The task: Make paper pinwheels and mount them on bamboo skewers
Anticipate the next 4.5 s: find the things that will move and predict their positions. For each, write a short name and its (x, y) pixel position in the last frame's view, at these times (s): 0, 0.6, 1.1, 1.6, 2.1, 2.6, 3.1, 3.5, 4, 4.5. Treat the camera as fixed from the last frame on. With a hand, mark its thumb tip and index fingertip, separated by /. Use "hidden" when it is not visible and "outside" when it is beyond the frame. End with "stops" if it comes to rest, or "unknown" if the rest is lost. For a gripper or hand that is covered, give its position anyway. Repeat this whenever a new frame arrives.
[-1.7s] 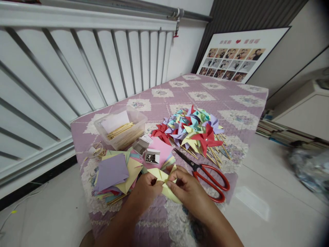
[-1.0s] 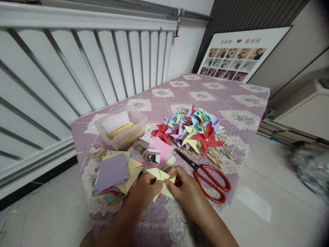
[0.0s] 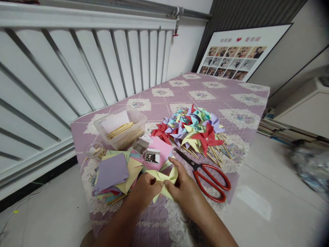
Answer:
yellow paper pinwheel: (164, 182) (155, 171) (157, 172) (158, 172) (161, 172) (162, 172) (161, 173) (161, 173) (162, 174) (164, 175)
left hand: (164, 183)/(163, 188) (156, 170)/(155, 176) (157, 171)/(156, 177) (158, 171)/(158, 177) (159, 174)/(157, 183) (160, 176)/(157, 185) (162, 178)/(157, 186) (161, 179)/(155, 187) (161, 179)/(159, 187) (163, 179)/(158, 189)
right hand: (165, 181)/(167, 158) (181, 182)/(179, 187) (178, 181)/(174, 185) (180, 180)/(177, 184) (171, 179)/(169, 184) (164, 180)/(163, 186) (163, 179)/(165, 186) (164, 178)/(164, 185) (164, 178)/(171, 179) (163, 178)/(162, 174)

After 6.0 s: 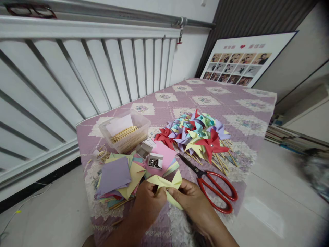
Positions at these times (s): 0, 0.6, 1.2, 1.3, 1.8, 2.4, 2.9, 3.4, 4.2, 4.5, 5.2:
yellow paper pinwheel: (168, 186) (168, 187) (151, 176) (137, 171) (90, 190) outside (109, 243) (92, 246) outside outside outside
bamboo skewer: hidden hidden (143, 211) (143, 211) (127, 220) outside outside outside outside outside outside
small metal thumbtack: (167, 189) (167, 189) (149, 175) (135, 172) (114, 199) outside hidden hidden hidden hidden hidden
left hand: (163, 190)/(160, 198) (166, 189)/(167, 193) (150, 175)/(150, 171) (137, 170)/(136, 167) (88, 188)/(87, 187) outside outside/(103, 233) (92, 239)/(88, 243) (107, 243)/(120, 230) unknown
right hand: (166, 187)/(162, 184) (165, 186)/(162, 183) (179, 174)/(173, 174) (171, 178)/(169, 178) (146, 208)/(142, 208) (135, 237)/(138, 246) outside (130, 229)/(134, 239) (119, 245)/outside outside outside

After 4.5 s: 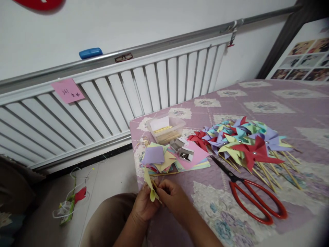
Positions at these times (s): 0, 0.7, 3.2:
yellow paper pinwheel: (151, 187) (151, 186) (190, 140)
bamboo skewer: (157, 190) (157, 190) (206, 165)
right hand: (157, 188)/(160, 193) (155, 189)/(159, 193) (204, 171)/(201, 174)

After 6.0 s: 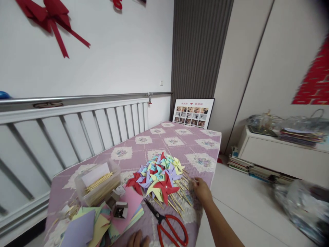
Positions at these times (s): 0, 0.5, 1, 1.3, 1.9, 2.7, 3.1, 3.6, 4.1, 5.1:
purple paper square: (79, 231) (79, 231) (79, 231) (79, 231) (79, 231) (80, 223) (80, 222) (79, 224) (80, 222) outside
right hand: (193, 179)/(195, 179) (166, 224)/(166, 217) outside outside outside outside outside outside outside outside

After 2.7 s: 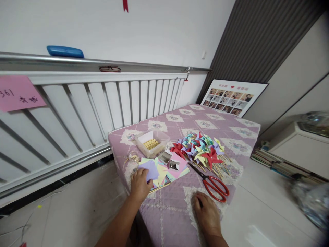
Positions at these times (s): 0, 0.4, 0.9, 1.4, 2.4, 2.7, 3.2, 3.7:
purple paper square: (149, 169) (149, 169) (148, 170) (148, 169) (170, 195) (175, 210) (180, 234) outside
left hand: (149, 180)/(148, 170) (148, 178)/(148, 171) (150, 180)/(149, 171) (145, 173)/(147, 172) (158, 204)/(164, 198) (167, 217)/(170, 223) (171, 240)/(176, 234) outside
right hand: (195, 197)/(194, 195) (195, 197)/(194, 195) (195, 197)/(194, 196) (195, 197)/(194, 195) (196, 198)/(193, 195) (193, 205)/(190, 203) outside/(188, 243) outside

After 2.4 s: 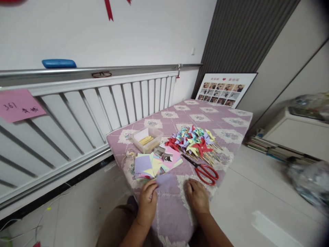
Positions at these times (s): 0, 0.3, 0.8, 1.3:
purple paper square: (164, 183) (170, 196) (171, 213) (182, 237)
left hand: (153, 190)/(158, 185) (161, 201)/(165, 206) (162, 216)/(167, 212) (156, 240)/(164, 224)
right hand: (188, 183)/(186, 182) (185, 189)/(183, 188) (191, 220)/(177, 218) (185, 239)/(181, 227)

